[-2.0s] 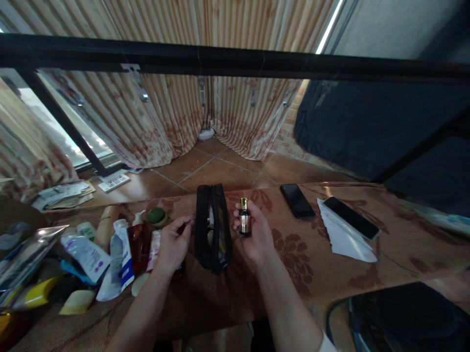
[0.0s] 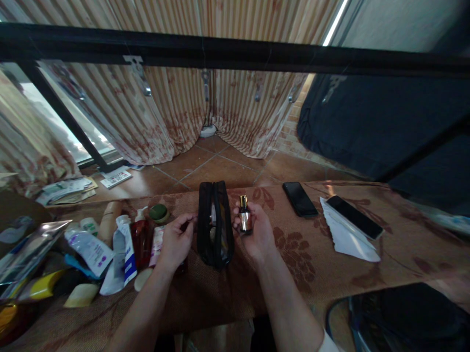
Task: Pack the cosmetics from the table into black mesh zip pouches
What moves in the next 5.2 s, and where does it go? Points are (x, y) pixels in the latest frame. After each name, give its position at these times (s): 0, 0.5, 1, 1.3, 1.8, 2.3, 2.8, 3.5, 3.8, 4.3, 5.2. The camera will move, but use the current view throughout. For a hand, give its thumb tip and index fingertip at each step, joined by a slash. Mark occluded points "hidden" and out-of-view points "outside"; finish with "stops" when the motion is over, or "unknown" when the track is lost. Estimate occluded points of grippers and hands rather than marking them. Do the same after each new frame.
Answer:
right hand: (246, 203)/(241, 204) (245, 208)/(238, 205) (244, 208)/(238, 205) (245, 207)/(239, 204) (249, 197)/(244, 207) (256, 195)/(242, 211) (255, 199)/(244, 208) (254, 200)/(246, 211) (257, 199)/(244, 210) (259, 202)/(250, 205) (243, 218)/(249, 204)

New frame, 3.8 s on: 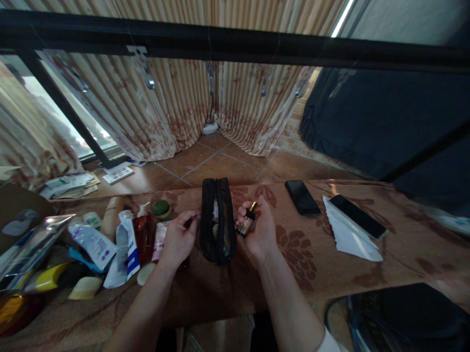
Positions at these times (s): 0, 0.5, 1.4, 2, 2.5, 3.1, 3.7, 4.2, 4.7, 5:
small dark bottle with gold cap: (247, 219) (247, 214) (245, 208) (245, 206) (246, 206) (247, 210) (252, 210) (253, 209) (251, 212) (249, 212)
right hand: (260, 196)/(247, 207) (262, 199)/(253, 202) (245, 215)/(252, 201) (244, 207)/(249, 201) (243, 200)/(249, 204) (249, 194)/(244, 205) (262, 195)/(244, 203) stops

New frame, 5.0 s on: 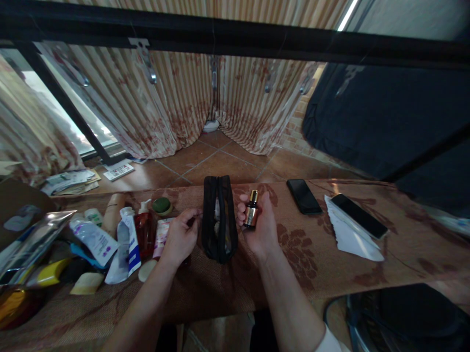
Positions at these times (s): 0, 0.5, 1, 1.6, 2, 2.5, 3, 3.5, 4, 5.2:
right hand: (265, 191)/(243, 199) (267, 190)/(246, 204) (261, 191)/(244, 203) (260, 192)/(244, 202) (259, 192)/(245, 203) (260, 192)/(244, 202) (258, 193)/(243, 202) stops

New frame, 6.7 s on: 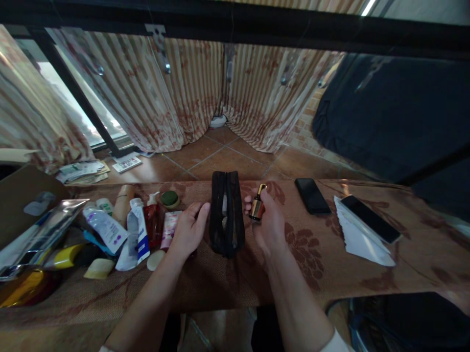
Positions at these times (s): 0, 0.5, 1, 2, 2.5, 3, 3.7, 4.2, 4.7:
small dark bottle with gold cap: (258, 203) (237, 181) (221, 209) hidden hidden hidden hidden hidden hidden
white pen: hidden hidden hidden (363, 223) (363, 223) (363, 223) (365, 224) (369, 236) (372, 239)
left hand: (209, 207)/(210, 217) (216, 216)/(213, 199) (208, 217)/(209, 197) (203, 203)/(206, 197) (209, 202)/(208, 196) (208, 198)/(206, 193) (207, 197)/(204, 192) stops
right hand: (261, 189)/(255, 193) (238, 182)/(242, 174) (219, 213)/(216, 210) (252, 198)/(250, 199) (278, 209)/(273, 209) (321, 216)/(314, 214) (362, 238)/(367, 230) (355, 237)/(360, 231) (367, 238)/(376, 234)

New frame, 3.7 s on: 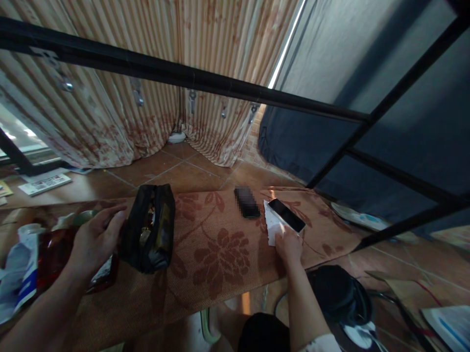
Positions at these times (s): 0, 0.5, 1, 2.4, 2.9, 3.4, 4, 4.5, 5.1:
smartphone with light-colored edge: (286, 215) (286, 215) (286, 215) hidden (292, 204) (287, 216) (277, 229) (271, 232) (271, 232)
white pen: (282, 222) (284, 231) (285, 233) (262, 223) stops
left hand: (126, 214)/(129, 210) (125, 214)/(129, 210) (124, 215)/(127, 210) (120, 216)/(120, 210) (120, 217)/(120, 209) (119, 215)/(119, 208) (118, 215)/(122, 209) (129, 220)/(130, 209) (133, 228)/(132, 214)

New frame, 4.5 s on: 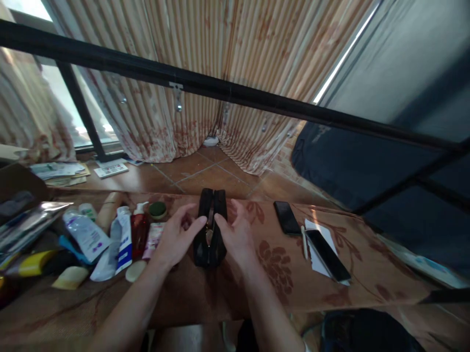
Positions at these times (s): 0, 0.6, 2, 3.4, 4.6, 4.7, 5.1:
left hand: (206, 218)/(200, 207) (201, 224)/(199, 211) (201, 222)/(201, 212) (206, 225)/(204, 215) stops
right hand: (218, 217)/(230, 201) (223, 221)/(227, 211) (221, 217)/(220, 217) (218, 218)/(218, 216) stops

